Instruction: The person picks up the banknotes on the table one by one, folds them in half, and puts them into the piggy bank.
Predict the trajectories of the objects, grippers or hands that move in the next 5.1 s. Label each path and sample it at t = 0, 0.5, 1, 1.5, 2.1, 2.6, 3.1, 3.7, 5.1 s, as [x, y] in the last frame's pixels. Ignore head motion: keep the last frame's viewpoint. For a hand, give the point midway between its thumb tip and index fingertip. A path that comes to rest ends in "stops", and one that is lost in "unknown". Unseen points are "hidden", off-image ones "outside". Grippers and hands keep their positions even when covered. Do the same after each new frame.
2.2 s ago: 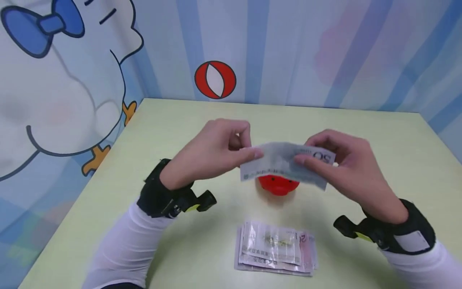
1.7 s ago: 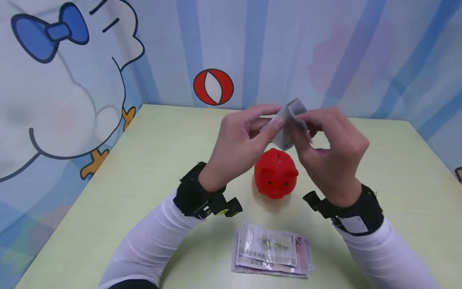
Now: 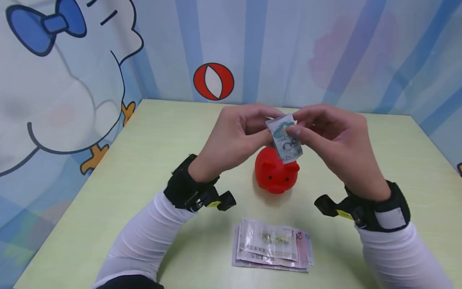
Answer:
green 50 banknote: [285, 139] [292, 127] [288, 131] [286, 125] [282, 119] [283, 127] [286, 133] [284, 138] [290, 131]
left hand: [279, 127] [278, 120] [276, 124] [272, 120] [270, 117] [277, 123] [279, 127] [281, 133] [280, 134]
right hand: [288, 128] [299, 121] [297, 124] [294, 127] [288, 128] [286, 124] [287, 129] [292, 126] [280, 142]

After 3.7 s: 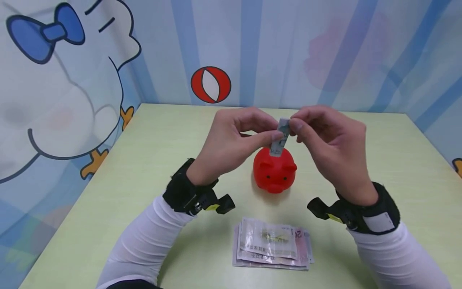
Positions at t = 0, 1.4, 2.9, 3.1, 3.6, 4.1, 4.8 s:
left hand: [276, 132] [276, 133] [271, 161] [272, 161] unknown
right hand: [286, 126] [276, 142] [270, 150] [273, 150] [271, 149] [276, 158] [274, 172]

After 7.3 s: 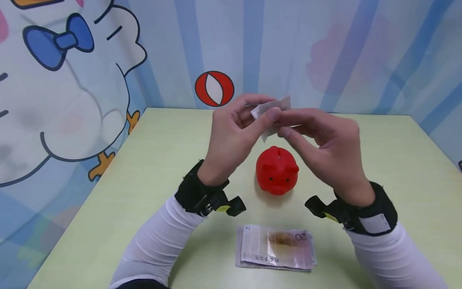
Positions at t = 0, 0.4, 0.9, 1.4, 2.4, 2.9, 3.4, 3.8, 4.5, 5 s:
pale yellow-green banknote: [271, 115] [278, 129] [285, 116] [280, 112] [285, 129] [287, 131] [284, 129] [282, 128] [283, 138] [287, 139]
left hand: [271, 112] [275, 118] [269, 114] [264, 111] [277, 123] [279, 127] [275, 124] [273, 122] [277, 131] [284, 136]
right hand: [279, 126] [291, 120] [297, 122] [298, 118] [289, 126] [293, 124] [290, 129] [285, 134] [286, 133] [288, 129]

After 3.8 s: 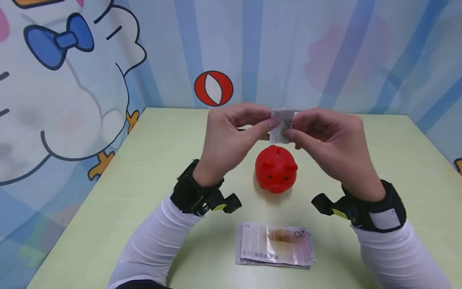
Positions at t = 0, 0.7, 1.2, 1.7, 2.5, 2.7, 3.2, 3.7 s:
pale yellow-green banknote: [282, 126] [282, 136] [286, 137] [286, 133] [283, 128] [281, 127] [282, 127] [292, 134]
left hand: [272, 120] [276, 129] [283, 135] [281, 133] [278, 128] [276, 127] [276, 129] [274, 145]

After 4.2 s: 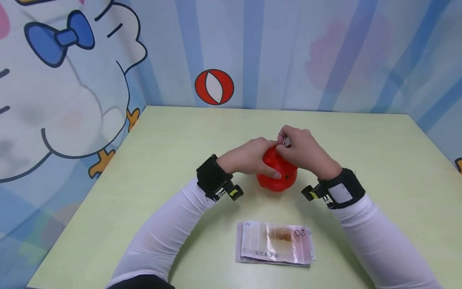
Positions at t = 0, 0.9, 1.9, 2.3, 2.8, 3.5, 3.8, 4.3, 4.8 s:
pink-brown 20 banknote: [276, 242] [276, 242] [276, 242] [276, 240] [276, 228] [284, 132] [287, 132] [269, 123] [269, 127]
left hand: [275, 162] [275, 162] [273, 187] [258, 225] [252, 213] [259, 125] [271, 125] [273, 117] [270, 120]
right hand: [275, 145] [274, 150] [277, 197] [276, 228] [282, 215] [295, 125] [294, 123] [274, 131] [288, 123]

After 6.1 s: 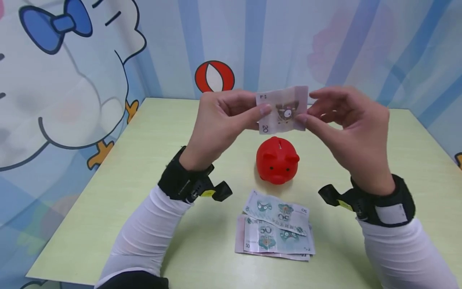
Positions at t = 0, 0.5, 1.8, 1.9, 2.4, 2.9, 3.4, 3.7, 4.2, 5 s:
pink-brown 20 banknote: [282, 110] [280, 126] [284, 129] [284, 129] [283, 126] [281, 122] [279, 117] [281, 120] [286, 132] [286, 130]
left hand: [265, 109] [270, 122] [273, 123] [272, 122] [271, 119] [268, 115] [266, 111] [270, 116] [276, 126] [279, 124]
right hand: [300, 112] [287, 121] [293, 124] [293, 125] [290, 128] [285, 129] [285, 124] [288, 115] [283, 128] [288, 122]

